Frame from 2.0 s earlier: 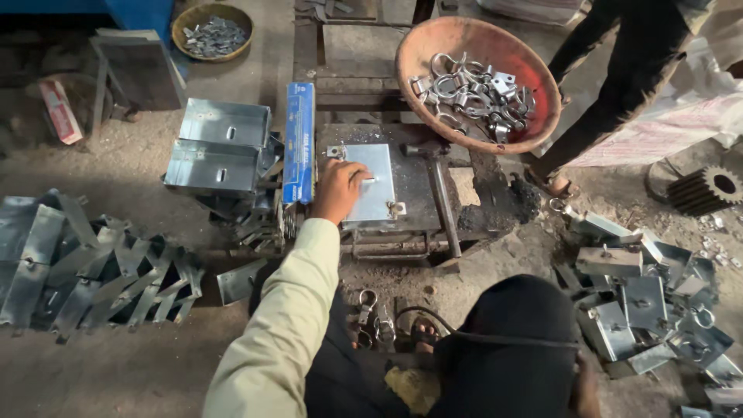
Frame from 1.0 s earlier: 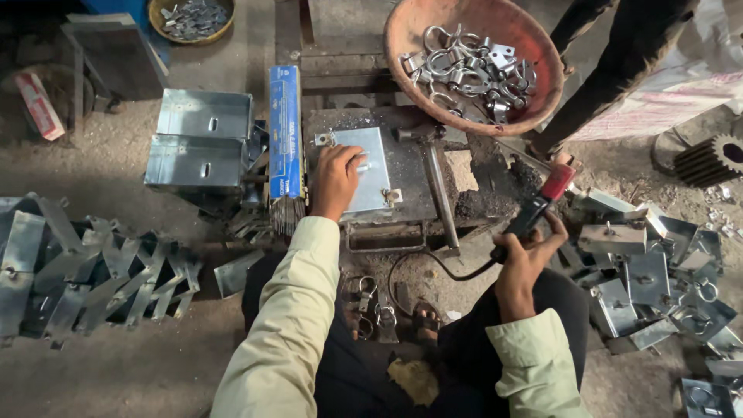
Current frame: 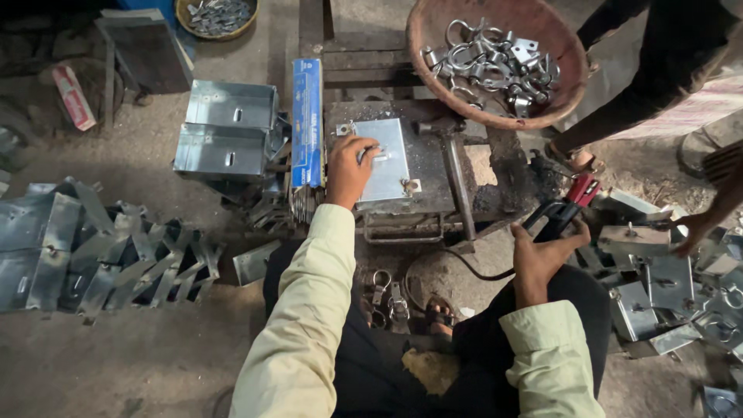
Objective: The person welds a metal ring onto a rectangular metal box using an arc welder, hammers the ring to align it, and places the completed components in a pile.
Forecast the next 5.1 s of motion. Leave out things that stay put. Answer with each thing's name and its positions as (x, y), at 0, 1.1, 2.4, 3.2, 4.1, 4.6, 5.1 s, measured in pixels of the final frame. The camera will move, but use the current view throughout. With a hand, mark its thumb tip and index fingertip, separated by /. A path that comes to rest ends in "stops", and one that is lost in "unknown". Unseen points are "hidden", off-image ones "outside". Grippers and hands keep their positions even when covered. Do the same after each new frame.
red and black welding electrode holder: (565, 210) (563, 210) (569, 217) (465, 207) (430, 210) stops
right hand: (515, 222)/(576, 217) (514, 224)/(571, 218) (520, 225)/(572, 223) (430, 240)/(478, 213) (401, 241)/(442, 213) stops

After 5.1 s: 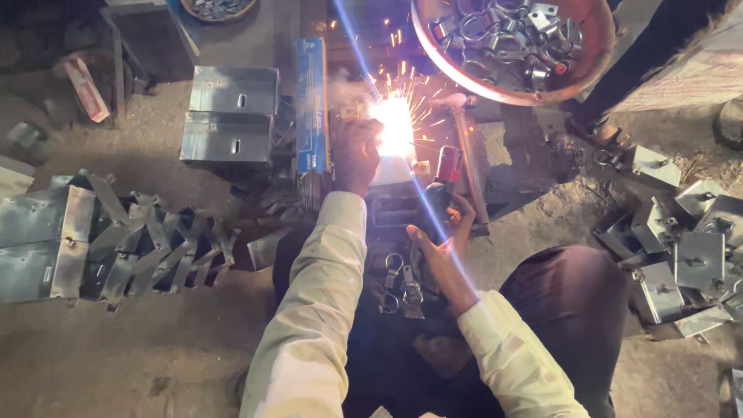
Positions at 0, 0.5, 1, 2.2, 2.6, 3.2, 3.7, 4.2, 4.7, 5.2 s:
rectangular metal box with ring: (388, 143) (388, 142) (394, 135) (422, 199) (415, 179) (400, 148) (414, 148) stops
red and black welding electrode holder: (441, 193) (486, 189) (656, 287) hidden hidden hidden (574, 151) (499, 166) (476, 188) (478, 184)
left hand: (373, 133)/(380, 127) (377, 133)/(383, 127) (394, 138)/(373, 122) (358, 226)/(419, 202) (354, 215)/(410, 194) (363, 187)/(337, 128) (356, 205)/(334, 170) (347, 191)/(330, 169) (344, 183)/(328, 165) (342, 180)/(329, 161)
right hand: (410, 229)/(453, 197) (447, 219)/(499, 188) (669, 297)/(641, 271) (448, 191)/(492, 108) (643, 352)/(677, 326) (596, 283)/(573, 281) (552, 178)/(576, 154) (462, 201)/(508, 176) (449, 221)/(490, 188) (455, 218)/(489, 180)

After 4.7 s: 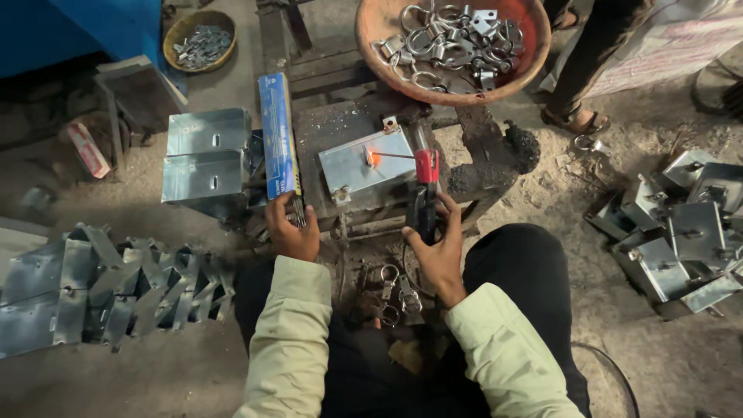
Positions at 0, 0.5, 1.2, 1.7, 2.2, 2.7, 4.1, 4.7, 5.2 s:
red and black welding electrode holder: (425, 195) (425, 191) (429, 187) (452, 170) (355, 237) (358, 218) (349, 215) (407, 212) (617, 291)
left hand: (308, 208)/(290, 193) (306, 204)/(291, 189) (306, 206)/(293, 192) (300, 200)/(287, 188) (277, 194)/(267, 186) (265, 197)/(256, 189) (246, 203)/(238, 196) (283, 197)/(283, 185) (364, 208)/(324, 152)
right hand: (405, 229)/(438, 193) (408, 225)/(433, 186) (420, 219)/(440, 181) (438, 201)/(459, 173) (384, 266)/(365, 239) (384, 254)/(363, 230) (370, 249)/(353, 221) (430, 245)/(422, 227) (633, 286)/(612, 276)

